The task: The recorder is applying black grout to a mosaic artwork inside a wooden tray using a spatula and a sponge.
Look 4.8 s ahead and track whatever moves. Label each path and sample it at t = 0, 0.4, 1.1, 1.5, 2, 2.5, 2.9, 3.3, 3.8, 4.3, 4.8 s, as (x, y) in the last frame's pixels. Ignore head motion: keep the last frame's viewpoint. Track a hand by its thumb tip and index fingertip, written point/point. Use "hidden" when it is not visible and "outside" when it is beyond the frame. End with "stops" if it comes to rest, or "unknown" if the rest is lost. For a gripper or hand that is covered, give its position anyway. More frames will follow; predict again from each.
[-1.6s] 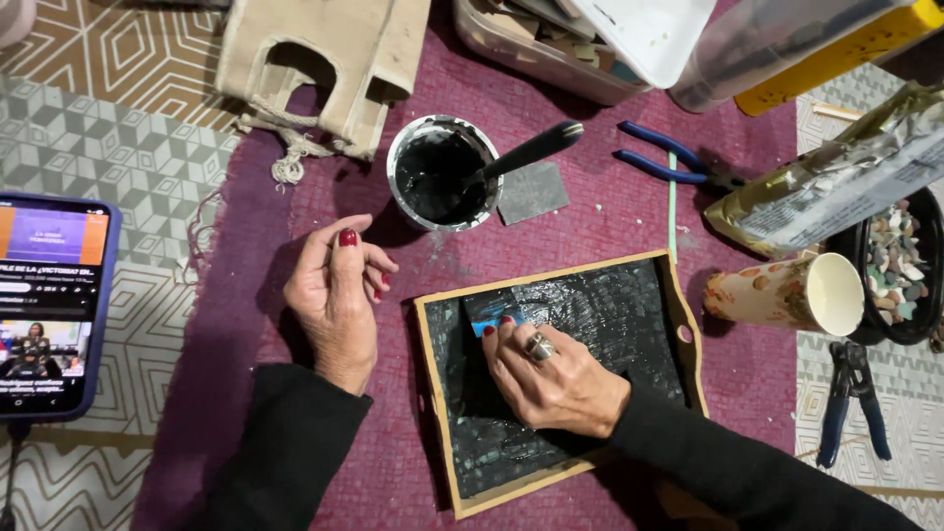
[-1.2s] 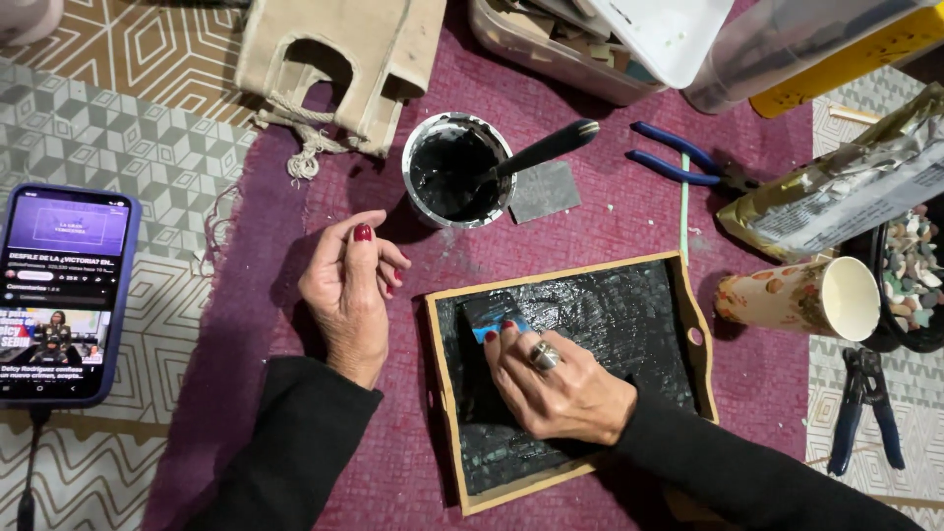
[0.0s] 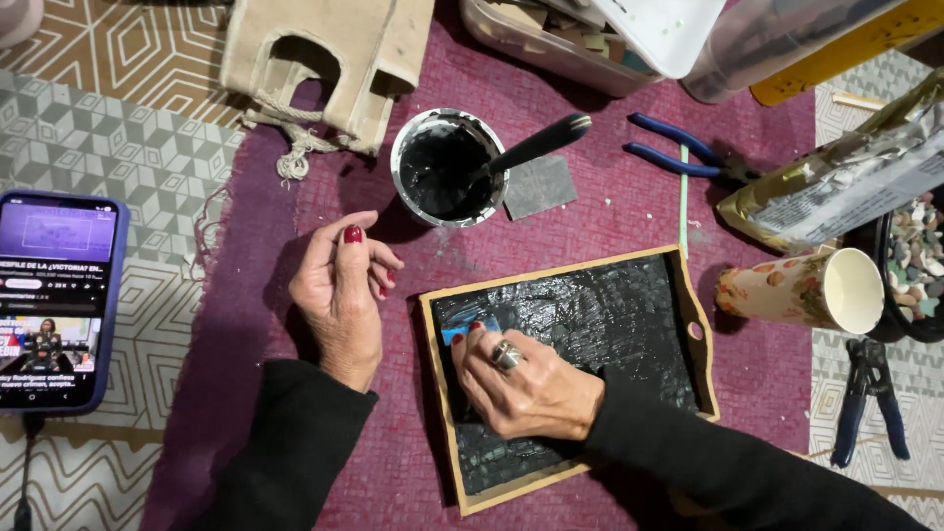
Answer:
small blue plastic spreader card: (466, 322) (486, 324) (546, 356) (723, 258) (651, 6) (708, 17) stops
white plastic cup of black grout: (448, 168) (448, 168) (448, 168) (448, 168) (448, 168) (449, 186) (473, 259) (472, 261) (393, 202) (374, 193) (379, 192)
dark-handled spoon: (525, 150) (525, 150) (525, 150) (525, 150) (525, 150) (525, 150) (524, 300) (536, 287) (613, 334) (541, 403) (497, 403)
left hand: (357, 239)/(373, 221) (352, 239)/(372, 221) (347, 239)/(366, 220) (350, 241)/(364, 213) (365, 236)/(341, 191) (454, 249)/(390, 109) (456, 263)/(367, 183) (458, 265)/(348, 202) (409, 254)/(273, 172) (405, 239)/(265, 174) (405, 237)/(272, 173)
right hand: (471, 356)/(457, 346) (484, 358)/(472, 352) (573, 379)/(562, 366) (730, 272)/(740, 253) (681, 10)/(676, 14) (557, 179)/(538, 134) (556, 349)/(547, 312) (606, 321)/(594, 289) (709, 367)/(689, 344) (579, 457)/(588, 435) (526, 476)/(530, 450)

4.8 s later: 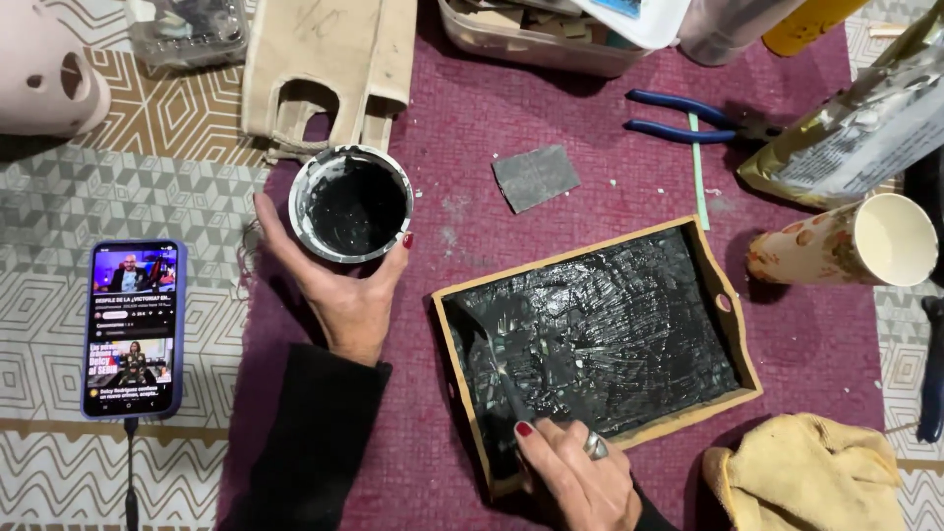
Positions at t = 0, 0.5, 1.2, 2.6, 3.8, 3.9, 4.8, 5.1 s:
small blue plastic spreader card: (619, 6) (619, 6) (619, 6) (619, 6) outside outside outside outside
white plastic cup of black grout: (350, 205) (350, 205) (361, 206) (411, 219) (413, 197) (412, 197) (419, 190) (419, 191)
dark-handled spoon: (507, 386) (510, 388) (513, 388) (590, 280) (474, 200) stops
left hand: (395, 242)/(265, 203) (400, 241)/(263, 204) (408, 246)/(275, 203) (436, 266)/(319, 193) (438, 254)/(329, 168) (439, 253)/(329, 167) (445, 248)/(337, 157) (443, 249)/(338, 159)
right hand: (530, 451)/(526, 425) (531, 452)/(530, 428) (533, 457)/(533, 429) (659, 336)/(648, 295) outside outside outside outside

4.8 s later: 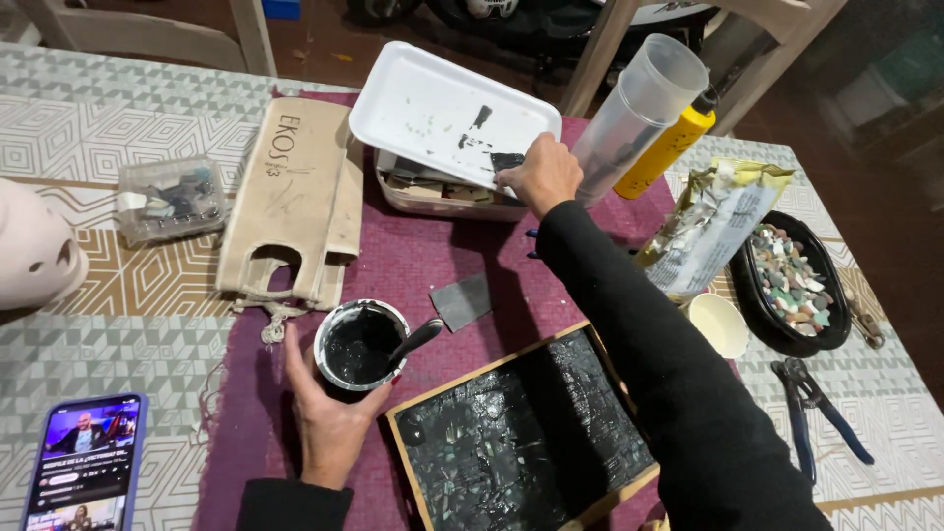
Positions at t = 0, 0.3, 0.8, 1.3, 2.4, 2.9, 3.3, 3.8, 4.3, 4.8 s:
small blue plastic spreader card: (506, 165) (503, 160) (503, 165) (509, 176) (458, 453) (427, 432) (419, 431) (427, 433) (426, 425) (418, 414)
right hand: (500, 180)/(538, 161) (502, 171)/(541, 145) (520, 171)/(537, 162) (531, 196)/(527, 161) (508, 457)/(484, 446) (476, 439)/(460, 430) (471, 459)/(450, 454) (480, 472)/(464, 472) (475, 471)/(463, 467) (468, 450)/(449, 450)

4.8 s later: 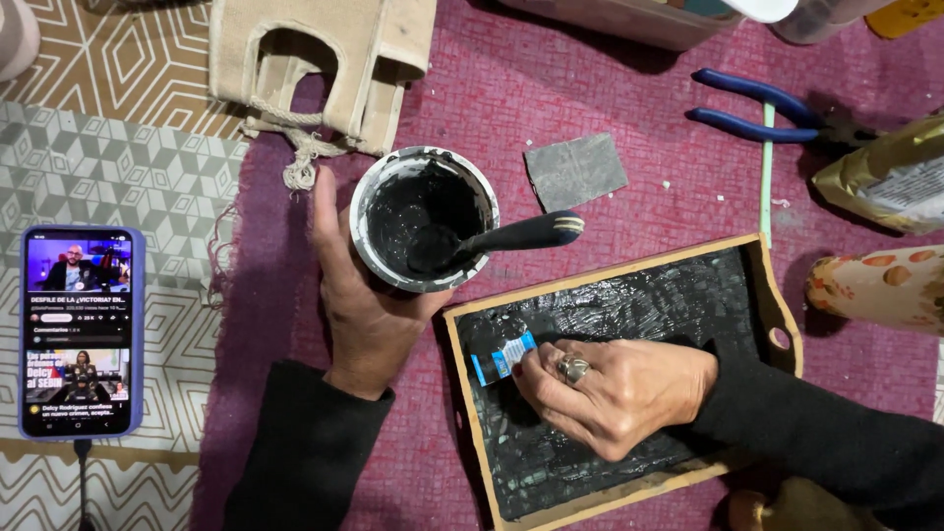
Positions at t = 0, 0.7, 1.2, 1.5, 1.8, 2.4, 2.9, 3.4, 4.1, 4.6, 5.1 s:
small blue plastic spreader card: (500, 351) (497, 347) (496, 349) (503, 350) (499, 344) (508, 346) (500, 347) (505, 375) (502, 364) (509, 399) (503, 350)
right hand: (549, 376)/(524, 371) (547, 376)/(523, 368) (547, 377)/(521, 369) (550, 381)/(530, 373) (540, 377)/(524, 366) (548, 380)/(531, 369) (547, 374)/(524, 365) (554, 411)/(533, 397) (547, 394)/(525, 381) (558, 439)/(543, 421) (538, 380)/(524, 375)

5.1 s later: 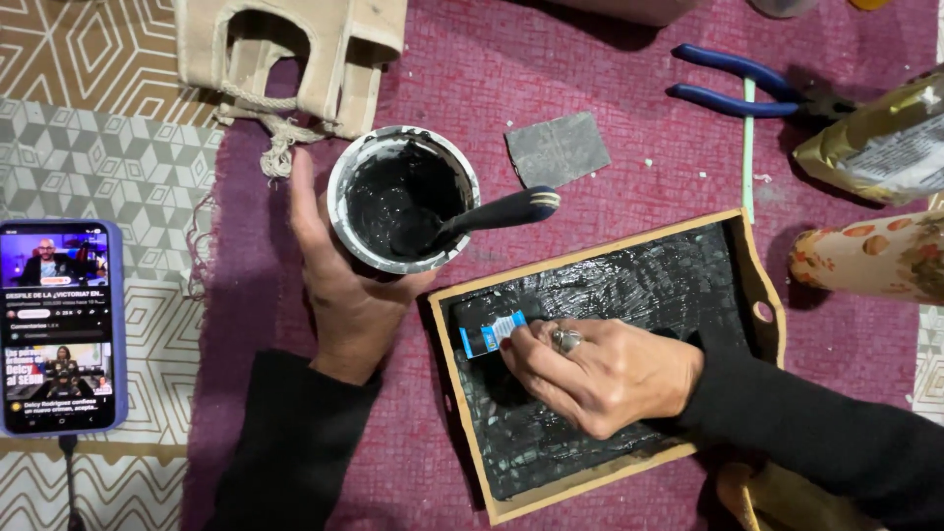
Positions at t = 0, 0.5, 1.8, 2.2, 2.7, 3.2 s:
small blue plastic spreader card: (490, 326) (481, 317) (500, 404) (515, 400) (510, 386) (517, 328)
right hand: (526, 355)/(511, 350) (518, 339)/(497, 333) (552, 435)/(538, 424) (569, 425)/(551, 427) (543, 431)/(537, 424) (552, 363)/(535, 346)

